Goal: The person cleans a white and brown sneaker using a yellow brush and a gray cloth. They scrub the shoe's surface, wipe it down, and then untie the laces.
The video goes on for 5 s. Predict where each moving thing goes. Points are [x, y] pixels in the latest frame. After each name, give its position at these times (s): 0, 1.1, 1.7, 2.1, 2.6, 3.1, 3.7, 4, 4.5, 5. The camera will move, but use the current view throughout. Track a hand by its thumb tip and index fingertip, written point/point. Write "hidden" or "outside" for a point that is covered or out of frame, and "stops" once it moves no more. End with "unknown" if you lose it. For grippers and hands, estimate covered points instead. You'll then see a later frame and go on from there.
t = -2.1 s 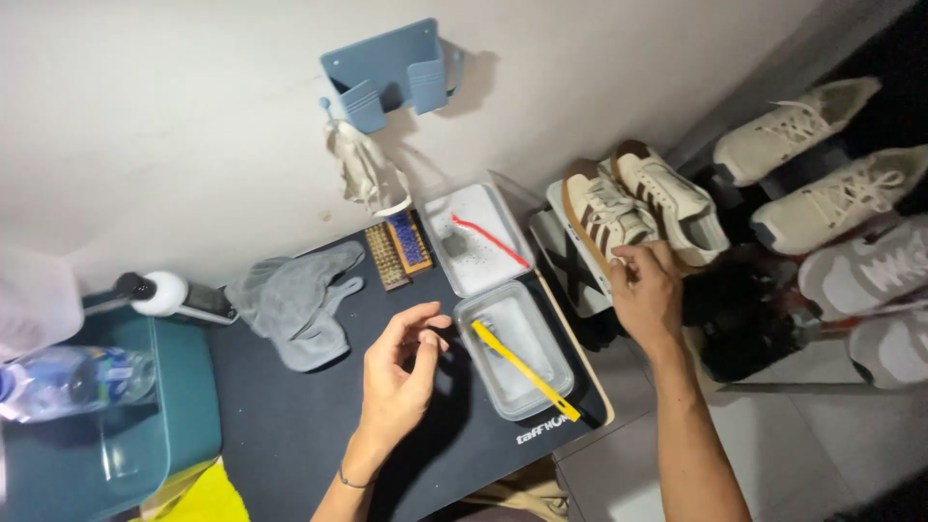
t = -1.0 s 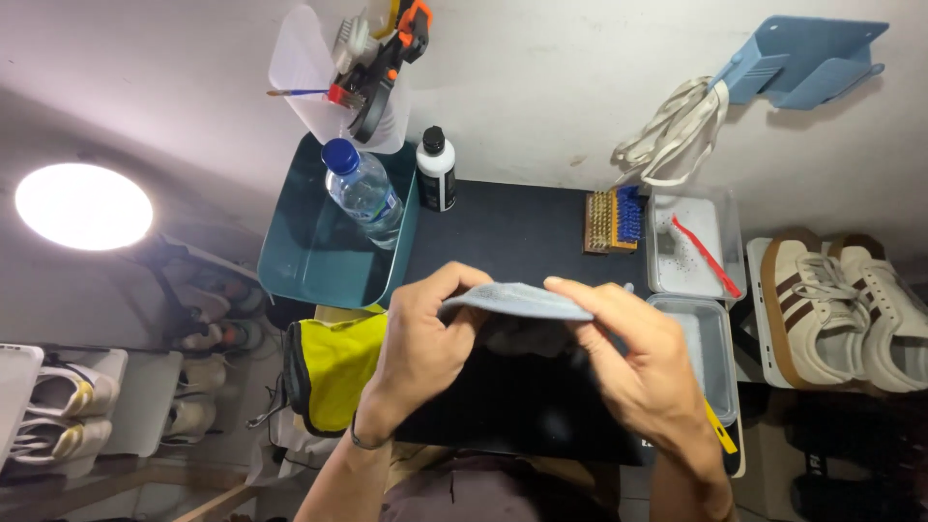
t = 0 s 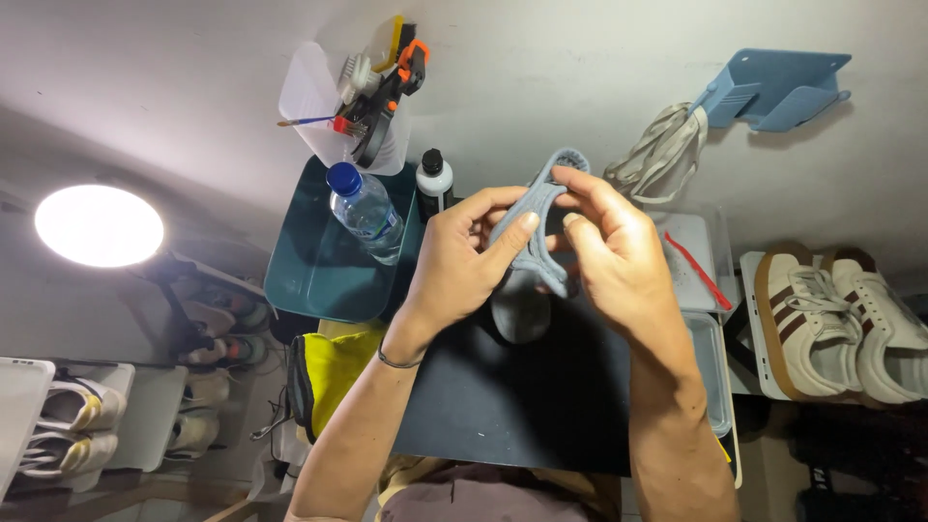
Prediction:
gray microfiber cloth: [534, 244] [530, 265] [530, 274] [535, 321] [523, 287] [487, 295] [372, 293] stops
left hand: [537, 218]/[541, 196] [480, 180]/[522, 205] [499, 261]/[497, 246] [497, 269]/[503, 269] [457, 251]/[479, 251] [456, 314]/[426, 274] [307, 295]/[283, 270] [313, 296]/[288, 271] [302, 289]/[296, 274] [382, 306]/[387, 350]
right hand: [571, 218]/[552, 174] [563, 243]/[567, 239] [574, 261]/[579, 232] [597, 277]/[601, 292] [598, 243]/[571, 251] [520, 257]/[517, 255] [390, 276]/[395, 256] [407, 271]/[419, 247] [415, 263]/[427, 250] [458, 285]/[449, 290]

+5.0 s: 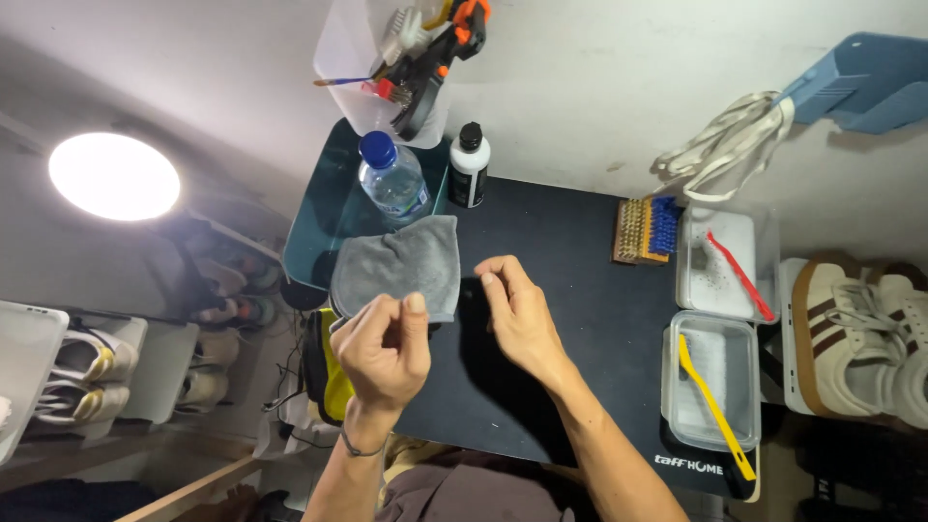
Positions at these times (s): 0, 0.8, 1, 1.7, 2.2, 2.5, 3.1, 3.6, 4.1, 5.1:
white and brown sneaker: [841, 341] [841, 341] [841, 341] [845, 318] [905, 350] [746, 342] [549, 327] [543, 330] [543, 333] [546, 385]
left hand: [412, 295]/[414, 342] [749, 325]/[763, 303] [826, 344]/[843, 327] [874, 356]/[884, 346] [854, 350]/[869, 335] [735, 359]/[725, 317] [512, 328]/[504, 291] [517, 341]/[512, 311] [520, 368]/[515, 341] [519, 350]/[543, 351]
right hand: [490, 276]/[478, 279] [820, 334]/[815, 318] [878, 342]/[873, 337] [863, 354]/[879, 356] outside [829, 400]/[867, 399] [548, 388]/[555, 371] [566, 370]/[557, 365] [601, 340]/[586, 326] [626, 379]/[609, 361]

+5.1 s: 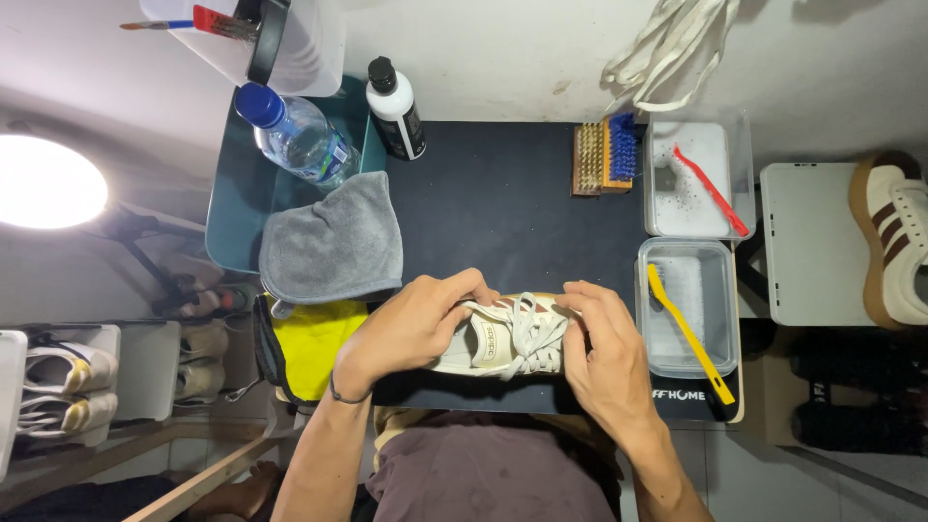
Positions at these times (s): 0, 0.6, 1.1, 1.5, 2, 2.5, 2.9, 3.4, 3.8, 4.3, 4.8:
left hand: [461, 306]/[489, 304] [490, 352]/[502, 333] [504, 356]/[496, 361] [505, 360]/[497, 359] [514, 365]/[501, 359] [510, 362]/[500, 364] [503, 354]/[497, 359] [492, 346]/[479, 344] [487, 336]/[479, 338] [509, 338]/[514, 333] [530, 358]/[521, 341]
right hand: [581, 320]/[562, 304] [557, 341]/[551, 325] [548, 370]/[549, 369] [548, 347]/[533, 333] [541, 339]/[534, 336] [556, 317]/[548, 310] [555, 302]/[551, 307] [562, 297]/[558, 304] [563, 296]/[561, 301] [575, 295]/[575, 312] [535, 351]/[539, 349]

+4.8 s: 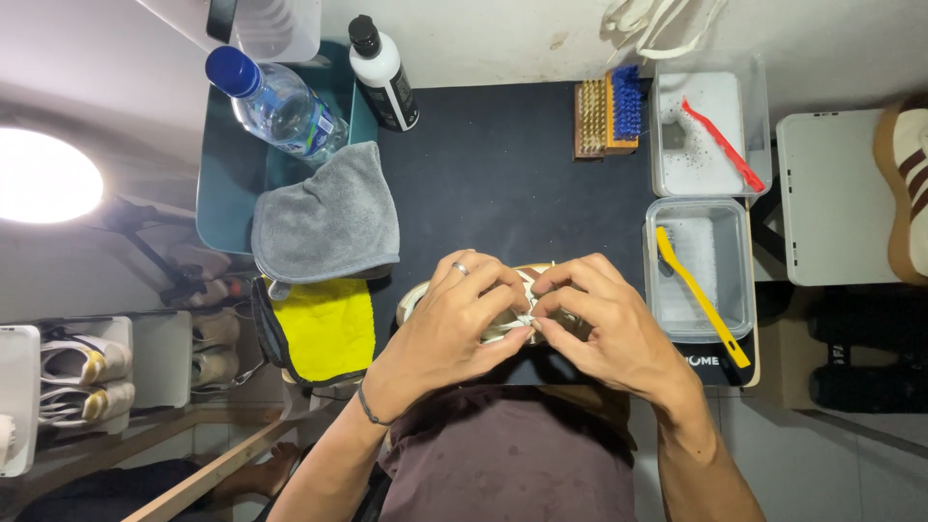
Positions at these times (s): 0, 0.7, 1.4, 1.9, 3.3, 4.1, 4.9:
white and brown sneaker: [522, 304] [524, 305] [517, 308] [516, 310] [502, 307] [509, 305] [510, 294]
left hand: [531, 328]/[521, 311] [530, 328]/[510, 330] [522, 325]/[514, 317] [518, 327]/[510, 327] [456, 249]/[488, 264] [487, 285]/[499, 269] [466, 193]/[474, 207]
right hand: [536, 320]/[540, 318] [603, 228]/[602, 236] [529, 309]/[529, 307] [555, 251]/[560, 264] [499, 335]/[508, 317] [524, 343]/[543, 352] [618, 330]/[601, 293]

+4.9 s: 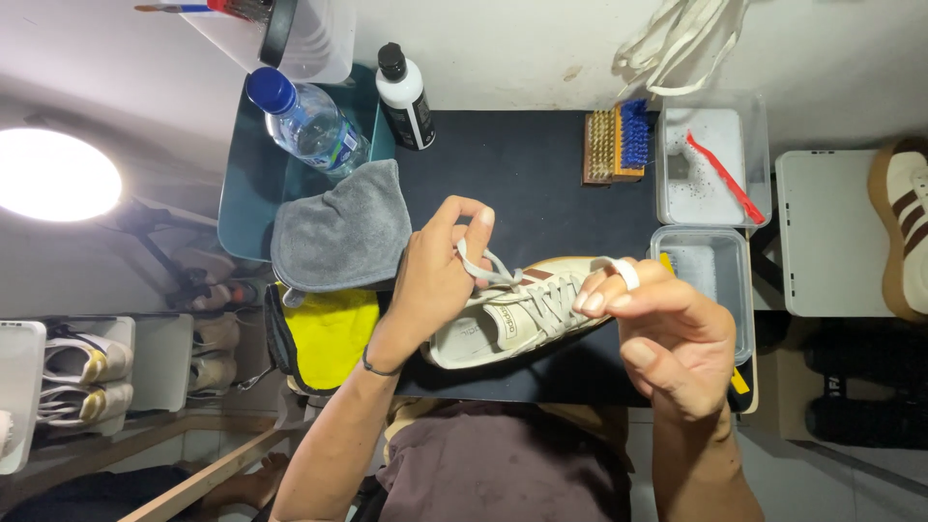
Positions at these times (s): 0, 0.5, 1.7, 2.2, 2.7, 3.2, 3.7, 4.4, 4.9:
left hand: [486, 213]/[491, 225] [504, 250]/[469, 191] [496, 285]/[506, 275] [527, 339]/[482, 322] [474, 294]/[478, 289] [511, 305]/[513, 293] [502, 285]/[502, 286] [502, 288]/[515, 284] [499, 288]/[515, 285]
right hand: [630, 349]/[614, 313] [551, 273]/[526, 246] [546, 289]/[538, 261] [501, 289]/[471, 290] [524, 312]/[527, 307] [528, 312]/[530, 320] [517, 309]/[529, 307] [523, 312]/[531, 317] [520, 299]/[525, 305]

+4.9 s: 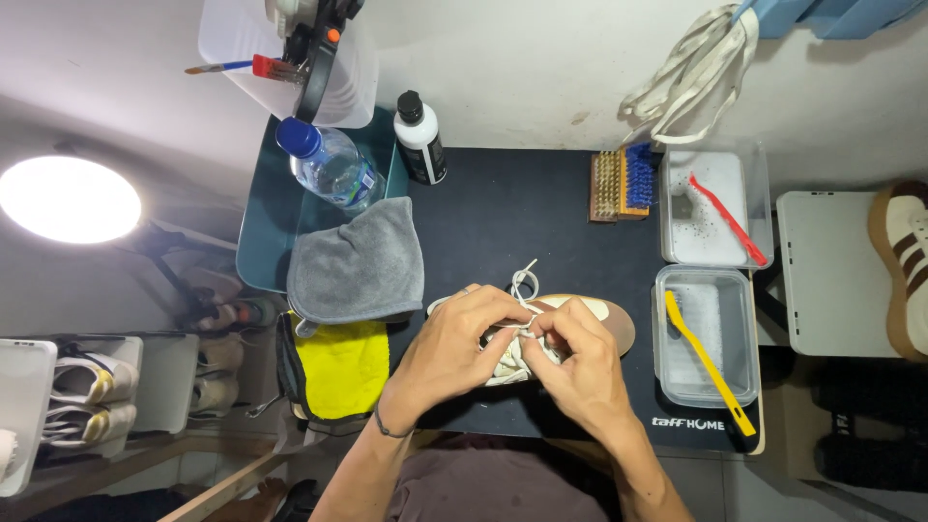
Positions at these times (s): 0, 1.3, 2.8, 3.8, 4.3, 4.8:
left hand: [511, 328]/[526, 324] [505, 331]/[517, 310] [504, 329]/[518, 307] [507, 325]/[528, 314] [510, 337]/[518, 341] [522, 383]/[519, 370]
right hand: [530, 337]/[535, 343] [529, 367]/[527, 370] [540, 329]/[547, 330] [547, 316]/[540, 326] [549, 296]/[533, 265] [547, 356]/[545, 355]

